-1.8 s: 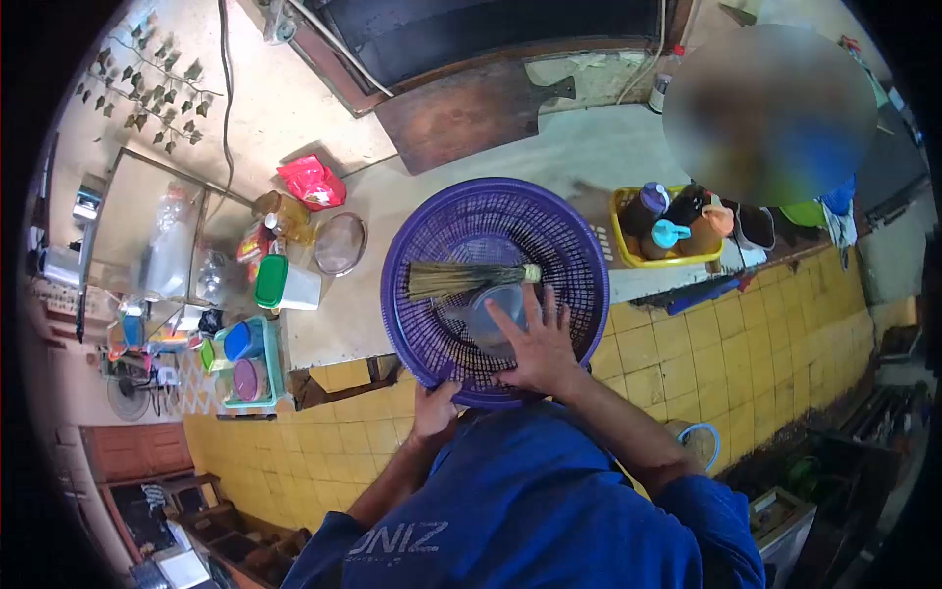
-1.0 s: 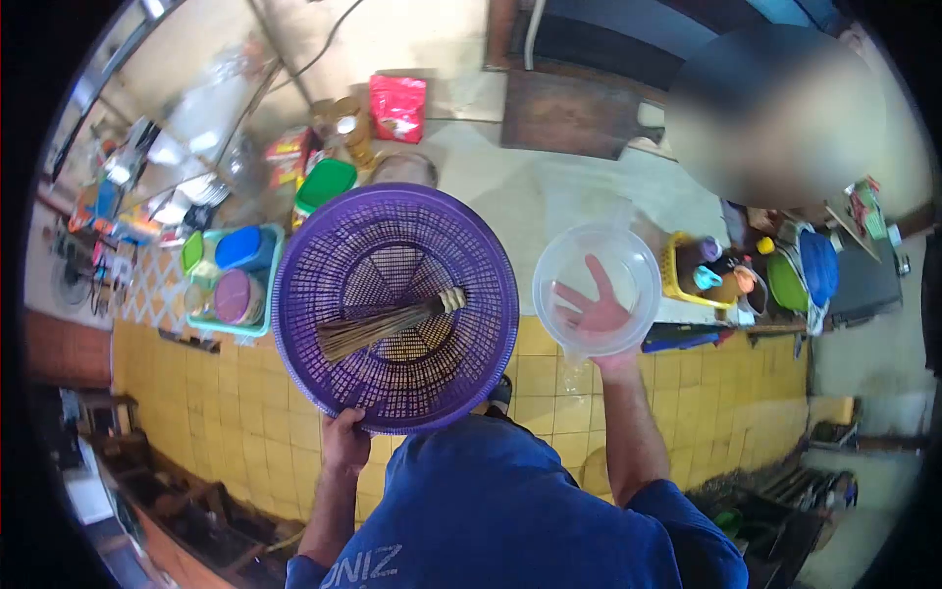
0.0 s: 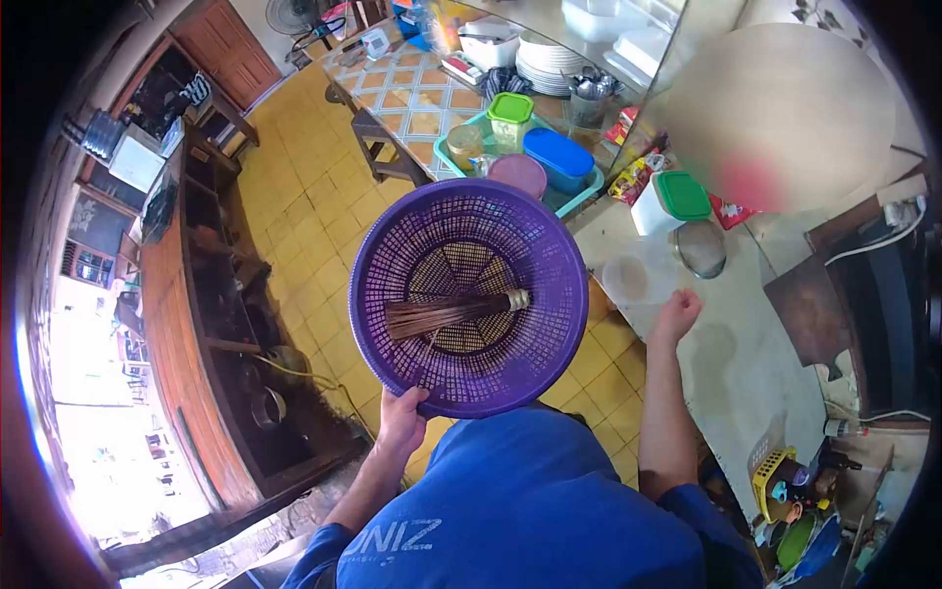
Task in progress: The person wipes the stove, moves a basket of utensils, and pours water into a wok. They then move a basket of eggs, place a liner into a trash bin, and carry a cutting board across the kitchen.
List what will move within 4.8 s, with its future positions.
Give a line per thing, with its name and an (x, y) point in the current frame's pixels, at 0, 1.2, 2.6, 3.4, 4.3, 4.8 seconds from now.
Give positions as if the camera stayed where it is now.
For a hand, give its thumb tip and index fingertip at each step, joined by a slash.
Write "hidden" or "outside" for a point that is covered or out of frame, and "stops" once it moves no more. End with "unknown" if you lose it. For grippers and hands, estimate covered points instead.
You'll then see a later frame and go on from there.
purple plastic colander basket: (468, 297) (674, 443) outside outside outside outside
bamboo wok brush: (456, 311) (725, 566) (313, 537) hidden hidden hidden
left hand: (426, 389)/(419, 360) (538, 476)/(566, 450) outside (603, 552)/(623, 545) (671, 562)/(691, 541) outside
right hand: (670, 287)/(672, 284) outside (329, 564)/(316, 554) outside outside outside

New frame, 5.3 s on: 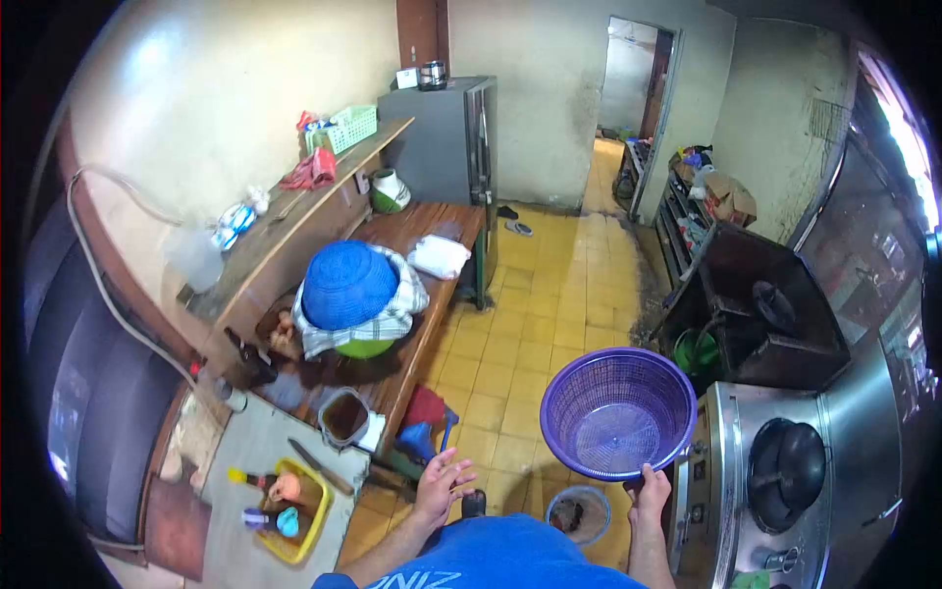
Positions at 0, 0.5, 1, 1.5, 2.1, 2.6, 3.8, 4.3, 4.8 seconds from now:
purple plastic colander basket: (618, 414) (628, 243) (541, 76) (477, 49) (464, 69) stops
blue colander stacked on a cloth-covered green basin: (353, 294) (353, 294) (353, 294) (353, 294) (353, 294) (353, 294) (384, 281) (378, 408) outside
left hand: (457, 464)/(453, 450) (485, 333)/(483, 328) (444, 386)/(440, 386) (448, 314)/(444, 314) (552, 321)/(552, 334) (477, 329)/(469, 338) (433, 331)/(409, 342) (523, 514)/(465, 554) unknown
right hand: (645, 464)/(642, 466) (652, 287)/(649, 286) (589, 110)/(586, 111) (511, 47)/(507, 53) (490, 67)/(487, 71) (427, 209)/(422, 212) (368, 229)/(359, 225) (326, 379)/(318, 378) outside

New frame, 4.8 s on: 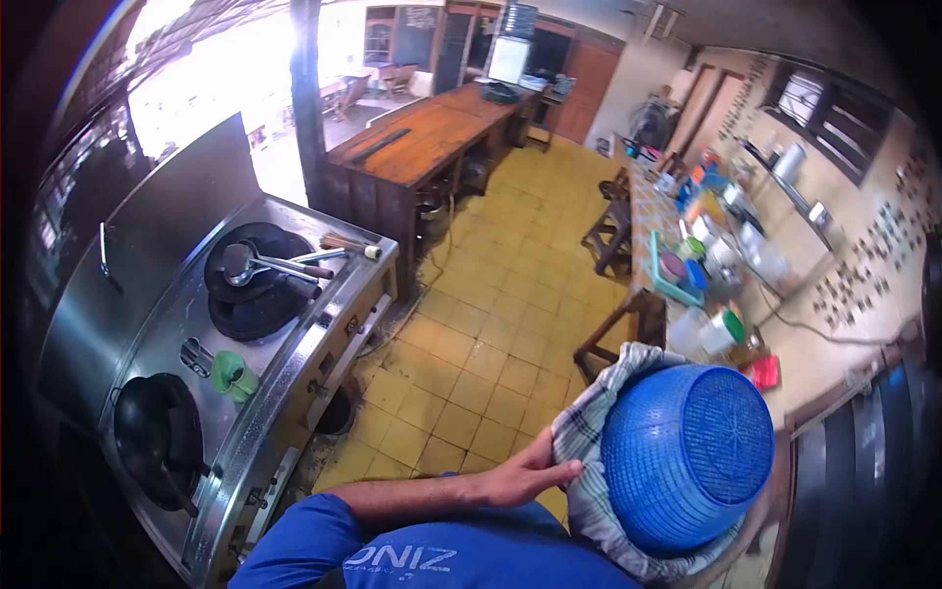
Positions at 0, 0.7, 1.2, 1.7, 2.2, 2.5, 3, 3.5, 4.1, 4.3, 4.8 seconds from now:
blue colander stacked on a cloth-covered green basin: (674, 459) (541, 216) (467, 139) (433, 115) (438, 109) stops
left hand: (579, 464)/(585, 419) (477, 181)/(474, 177) (425, 127)/(420, 123) (398, 111)/(404, 112) (468, 167)/(466, 171) (510, 184)/(508, 189) (564, 319)/(564, 324) (622, 450)/(622, 452) (567, 520)/(559, 518) (563, 543)/(555, 541) outside
right hand: (726, 484)/(717, 483) (610, 219)/(609, 231) (508, 120)/(510, 122) (479, 109)/(478, 113) (547, 270)/(544, 278) (495, 311)/(486, 316) (444, 407)/(440, 405) (446, 413)/(449, 405) outside outside outside

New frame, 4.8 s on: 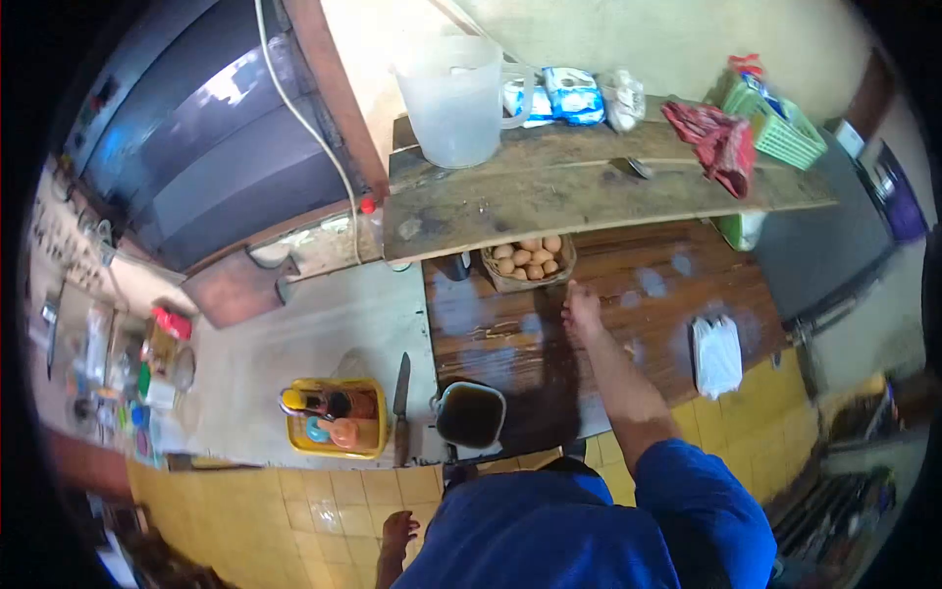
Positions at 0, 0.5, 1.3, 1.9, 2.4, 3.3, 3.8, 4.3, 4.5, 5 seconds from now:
woven basket of eggs: (528, 258) (541, 282) (625, 388) outside outside hidden hidden hidden hidden hidden
left hand: (415, 513)/(416, 510) (533, 445)/(529, 445) (597, 425)/(583, 390) outside outside unknown
right hand: (570, 282)/(567, 291) (578, 288)/(580, 291) (656, 418)/(645, 402) outside/(423, 575) outside outside (213, 566)/(217, 563) (205, 576)/(208, 573) outside outside

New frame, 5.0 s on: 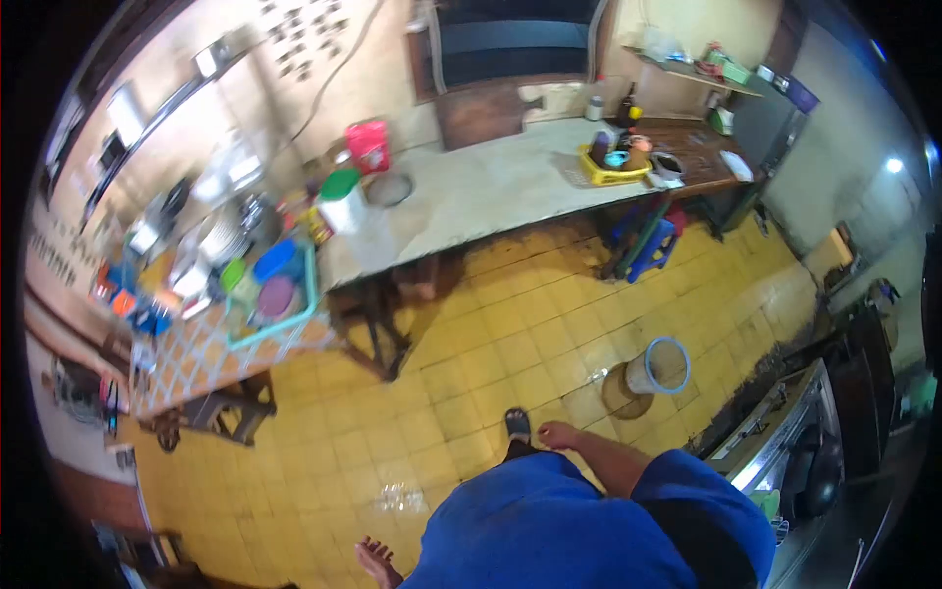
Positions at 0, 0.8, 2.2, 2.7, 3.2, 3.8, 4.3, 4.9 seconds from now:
left hand: (356, 538)/(369, 534) (471, 324)/(465, 329) (563, 295)/(562, 293) (697, 285)/(693, 288) (713, 285)/(709, 286) (764, 240)/(760, 242) (790, 236)/(790, 237) (811, 226)/(809, 228)
right hand: (540, 432)/(541, 428) (609, 453)/(606, 460) (625, 451)/(619, 452) (680, 437)/(674, 439) (747, 409)/(740, 415) (783, 374)/(780, 370) (815, 323)/(815, 326) (849, 291)/(848, 292)

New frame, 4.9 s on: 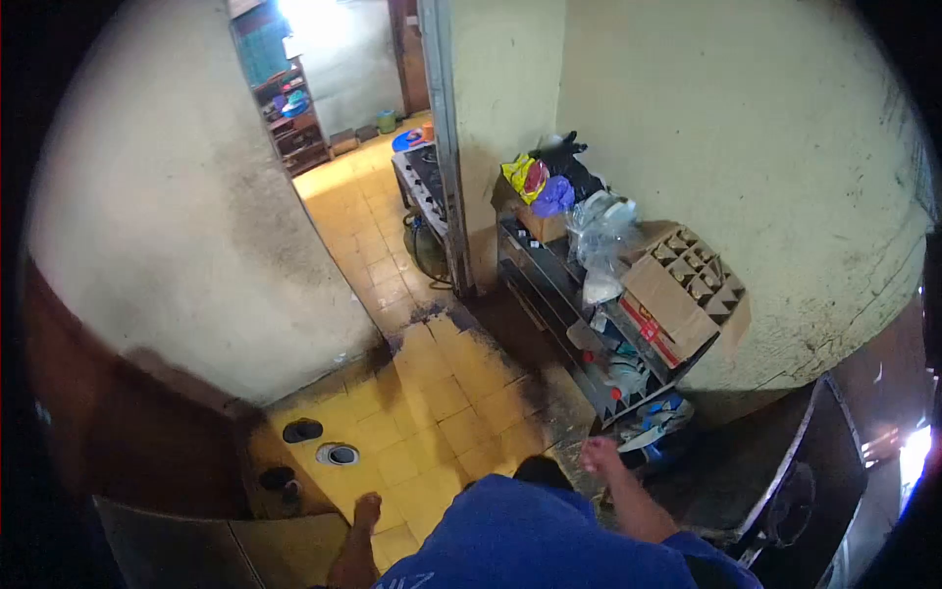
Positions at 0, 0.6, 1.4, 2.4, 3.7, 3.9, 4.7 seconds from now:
purple plastic bag: (552, 196) (553, 198) (511, 307) outside hidden hidden hidden
left hand: (378, 496)/(381, 498) (437, 293)/(438, 295) (509, 263)/(520, 268) outside unknown
right hand: (581, 446)/(581, 448) (566, 188)/(574, 184) (545, 380)/(543, 378) outside unknown

